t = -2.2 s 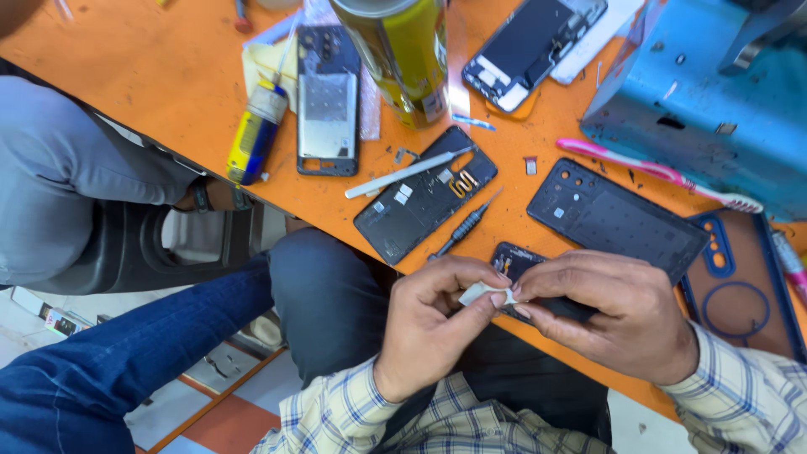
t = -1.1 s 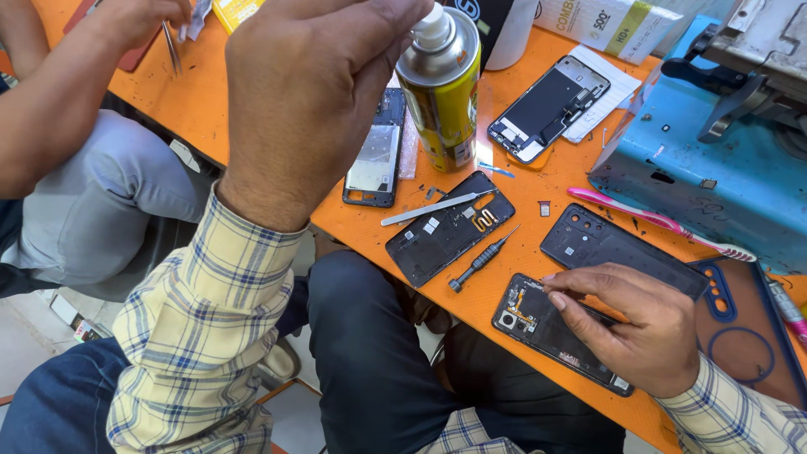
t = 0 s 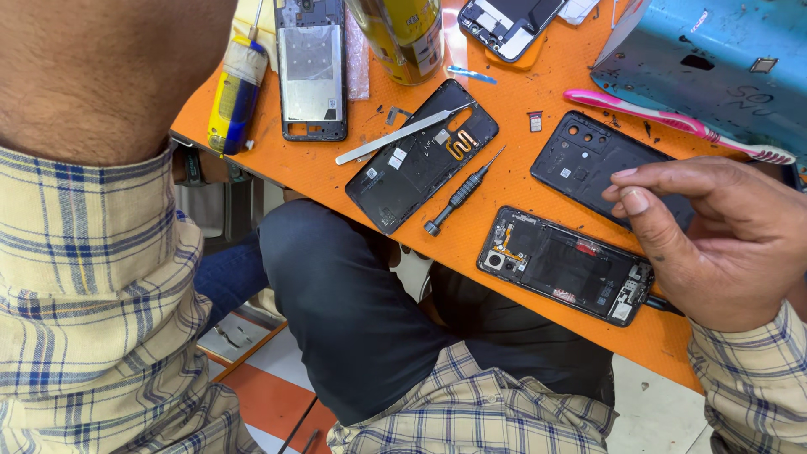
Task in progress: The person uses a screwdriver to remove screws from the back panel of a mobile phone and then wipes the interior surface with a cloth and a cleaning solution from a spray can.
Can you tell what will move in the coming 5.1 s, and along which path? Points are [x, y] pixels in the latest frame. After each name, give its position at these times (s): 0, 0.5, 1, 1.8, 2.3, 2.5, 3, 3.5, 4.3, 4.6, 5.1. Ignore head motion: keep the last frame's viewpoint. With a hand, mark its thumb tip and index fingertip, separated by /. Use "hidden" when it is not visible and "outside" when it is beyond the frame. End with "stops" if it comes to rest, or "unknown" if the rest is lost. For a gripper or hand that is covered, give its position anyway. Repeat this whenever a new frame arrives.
small white cleaning cloth: hidden hidden hidden [497, 271] [497, 272] [497, 270] [481, 268] [507, 272] [496, 264] [492, 261] [497, 247]
black phone back panel with round camera holes: [612, 172] [612, 172] [612, 172] [612, 172] [612, 172] [612, 172] [612, 172] [612, 172] [612, 172] [660, 174] [664, 196]
right hand: [630, 185]/[634, 177] [622, 182]/[627, 170] [600, 201]/[609, 187] [544, 273]/[540, 247] [542, 274]/[536, 246] [541, 274]/[536, 246] [543, 274]/[538, 246] [546, 275]/[538, 245] [551, 262]/[553, 234] [611, 214]/[661, 139] [649, 211]/[674, 165]

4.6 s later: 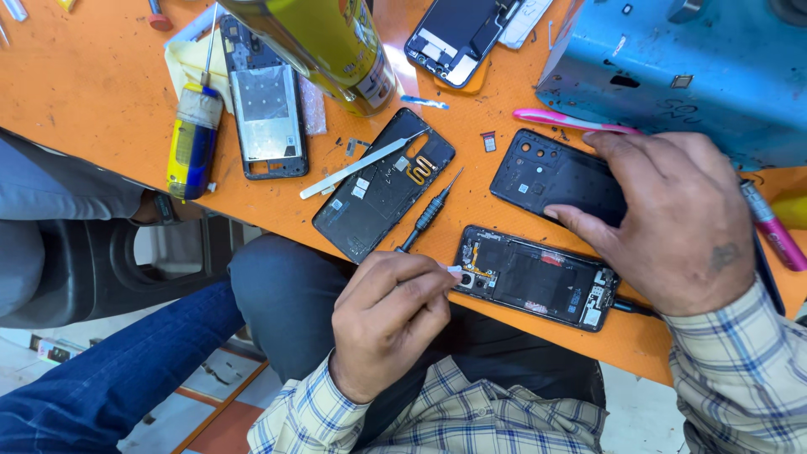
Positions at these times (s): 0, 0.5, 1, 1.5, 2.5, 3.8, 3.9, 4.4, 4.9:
small white cleaning cloth: [454, 271] [456, 258] [502, 227] [585, 207] [537, 262] [583, 230] [580, 228] [569, 226] [527, 275]
black phone back panel with round camera holes: [577, 183] [603, 189] [645, 172] [579, 241] [564, 221] [574, 258] [574, 263] [571, 272] [582, 213]
left hand: [442, 289]/[448, 277] [439, 277]/[443, 260] [493, 255]/[499, 231] [572, 231]/[572, 201] [561, 261]/[554, 235] [560, 252]/[561, 232] [556, 249]/[560, 226] [533, 262]/[570, 228] [565, 279]/[569, 252]
right hand: [563, 213]/[596, 140] [596, 207]/[612, 163] [638, 173]/[601, 142] [609, 239]/[563, 171] [600, 287]/[566, 174] [630, 233]/[568, 186] [623, 241]/[559, 193] [611, 246]/[557, 207] [605, 275]/[605, 217]

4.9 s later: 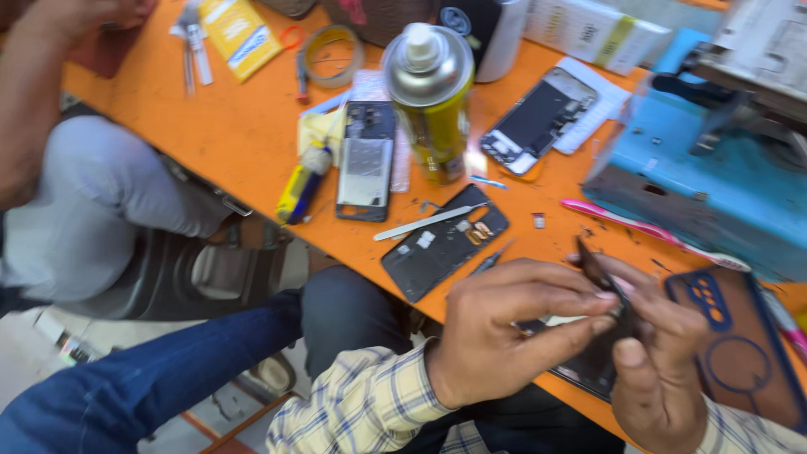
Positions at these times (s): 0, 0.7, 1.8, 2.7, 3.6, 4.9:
small white cleaning cloth: [565, 320] [551, 309] hidden [366, 56] [586, 293] [540, 311]
black phone back panel with round camera holes: [605, 289] [598, 288] [592, 286] [584, 288] [589, 326] [597, 299]
left hand: [594, 327]/[599, 304] [576, 320]/[565, 297] [389, 51]/[391, 20] [398, 54]/[398, 24] [581, 306]/[581, 282] [569, 326]/[576, 311]
right hand: [625, 341]/[625, 293] [615, 329]/[627, 291] [616, 311]/[616, 257] [609, 310]/[593, 259] [637, 309]/[592, 269] [596, 346]/[610, 293]

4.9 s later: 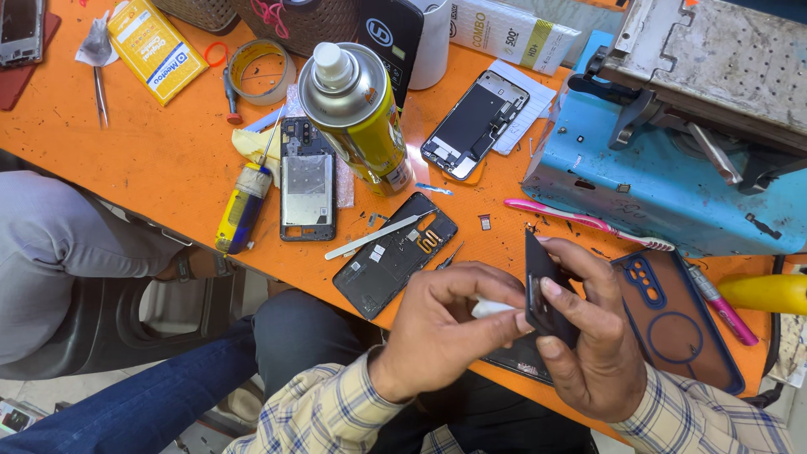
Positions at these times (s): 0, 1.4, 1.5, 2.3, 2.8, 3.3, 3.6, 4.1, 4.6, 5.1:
small white cleaning cloth: [493, 309] [529, 290] [529, 291] [490, 311] [497, 320] [534, 305] [508, 334] [512, 330] [506, 333] [495, 326]
black phone back panel with round camera holes: [545, 291] [543, 336] [550, 339] [543, 312] [547, 325] [545, 328] [522, 293] [514, 290] [518, 293] [528, 298]
left hand: [521, 321]/[526, 305] [523, 320]/[539, 294] [521, 328]/[532, 307] [521, 313]/[471, 280] [538, 324]/[491, 297] [531, 343]/[532, 334] [536, 347]/[518, 342] [537, 327]/[487, 323] [540, 346]/[535, 340] [524, 336]/[494, 288]
right hand: [547, 337]/[556, 285] [573, 309]/[532, 276] [570, 313]/[531, 279] [582, 295]/[546, 263] [570, 319]/[534, 282] [569, 316]/[523, 279] [555, 337]/[537, 285] [546, 338]/[541, 298] [552, 325]/[550, 302] [556, 315]/[556, 287]

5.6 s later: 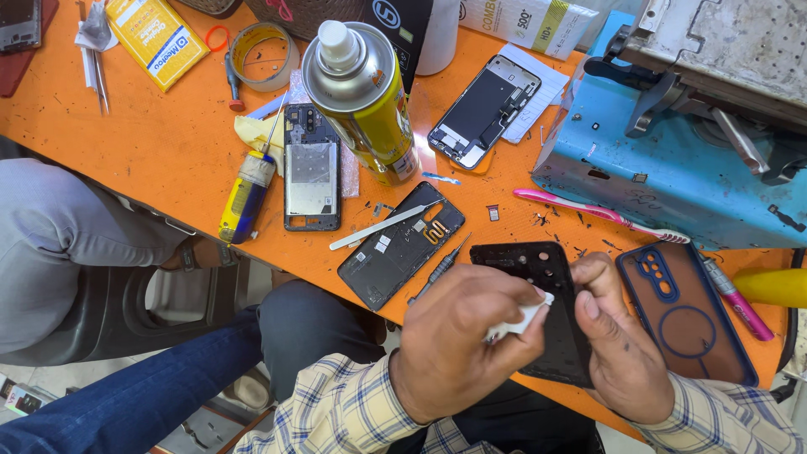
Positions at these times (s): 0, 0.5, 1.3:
small white cleaning cloth: [520, 318] [518, 311] [486, 293]
left hand: [547, 314]/[508, 299] [542, 302]/[507, 289] [515, 298]/[466, 267]

